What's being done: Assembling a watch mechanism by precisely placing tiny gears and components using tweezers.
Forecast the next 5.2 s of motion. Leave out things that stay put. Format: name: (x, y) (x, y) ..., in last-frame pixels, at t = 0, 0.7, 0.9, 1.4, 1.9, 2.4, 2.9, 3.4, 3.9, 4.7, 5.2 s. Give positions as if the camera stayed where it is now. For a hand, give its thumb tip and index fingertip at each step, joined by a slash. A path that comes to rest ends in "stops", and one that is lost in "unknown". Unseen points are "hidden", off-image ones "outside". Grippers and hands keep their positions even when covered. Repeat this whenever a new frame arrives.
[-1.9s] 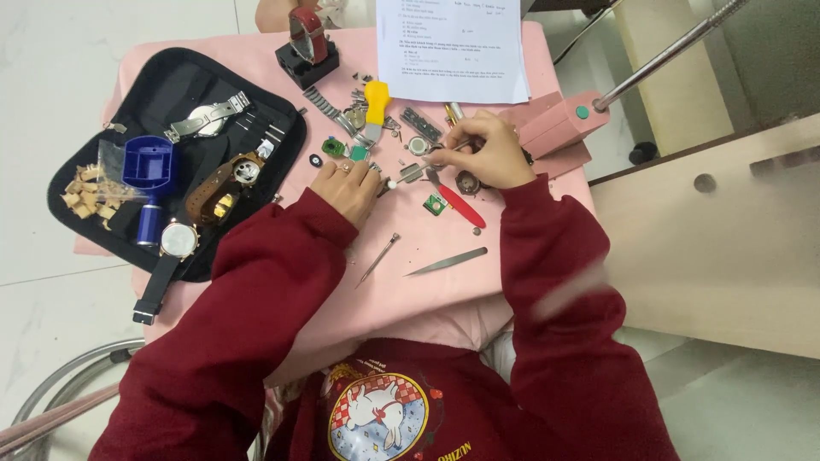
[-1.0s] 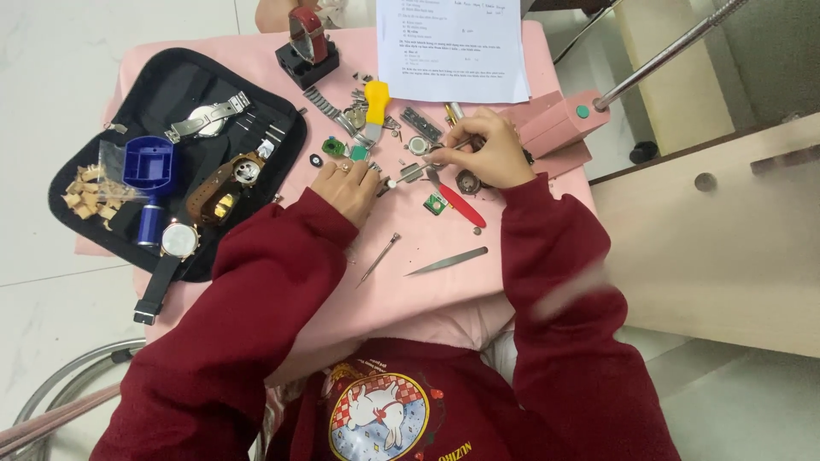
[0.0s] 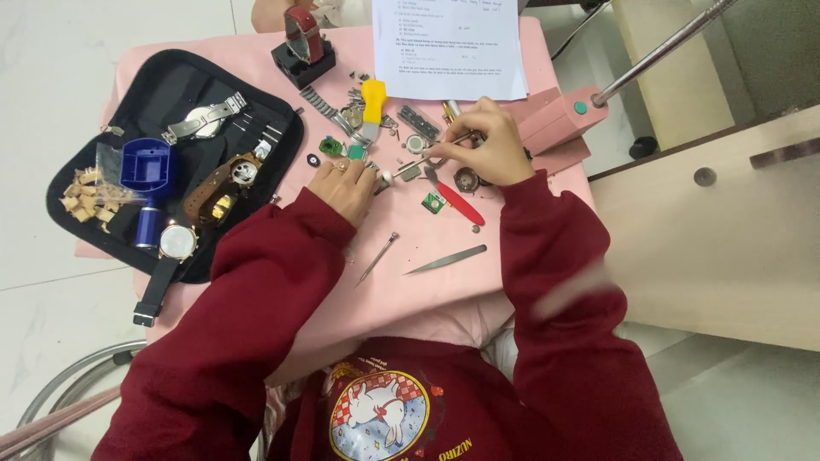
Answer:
small watchmaker's hammer with white tip: (414, 164) (419, 181) stops

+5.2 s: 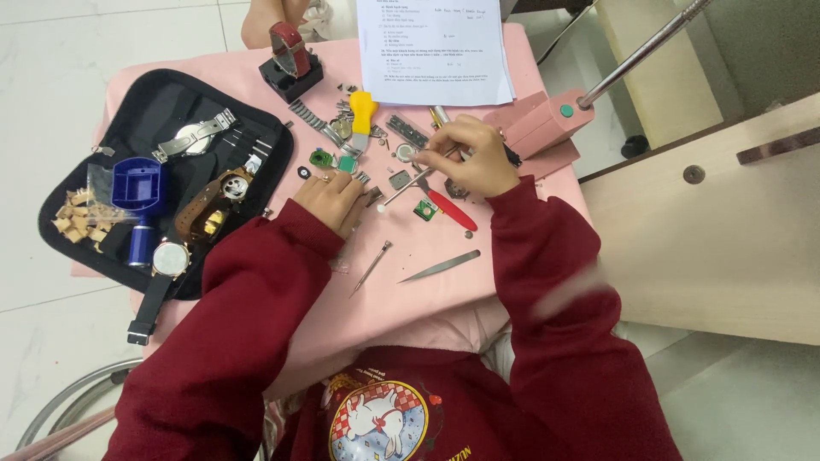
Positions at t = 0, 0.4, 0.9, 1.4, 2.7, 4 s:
right hand: (413, 158)/(430, 156) (414, 154)/(435, 157) (421, 141)/(444, 155) stops

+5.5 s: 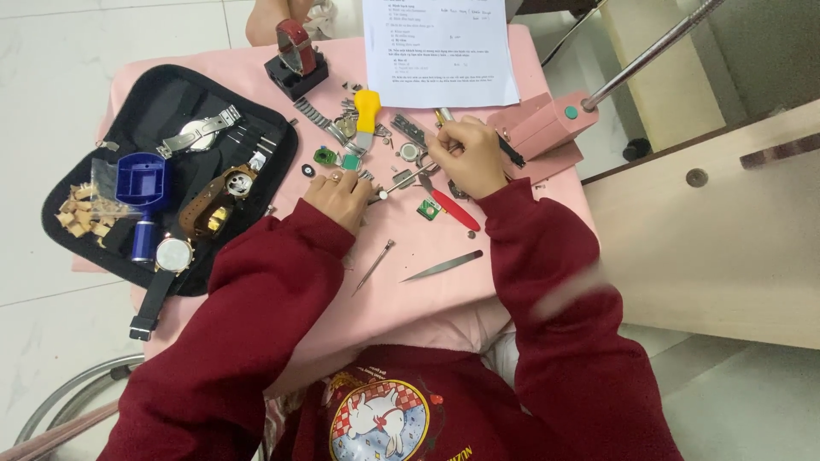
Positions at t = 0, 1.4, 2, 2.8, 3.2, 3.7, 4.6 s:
small watchmaker's hammer with white tip: (411, 178) (410, 180) (410, 177) (411, 176) (409, 176) (410, 177) (421, 153)
right hand: (429, 139)/(445, 154) (427, 141)/(444, 157) (428, 140)/(445, 155) (430, 135)/(448, 153) (430, 137)/(447, 153) (428, 135)/(446, 152) (446, 115)/(458, 136)

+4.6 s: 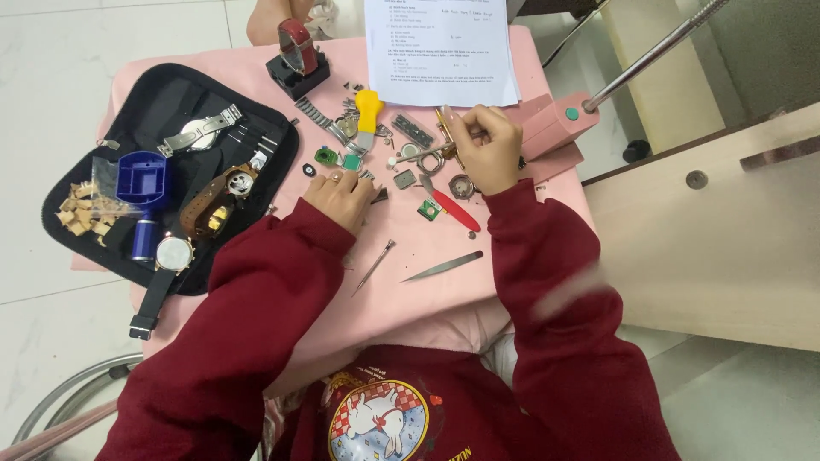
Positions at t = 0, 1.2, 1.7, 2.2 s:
small watchmaker's hammer with white tip: (423, 154) (416, 161) (416, 162) (411, 176)
right hand: (448, 116)/(460, 137) (437, 122)/(453, 144) (433, 124)/(450, 145) (417, 143)/(444, 157)

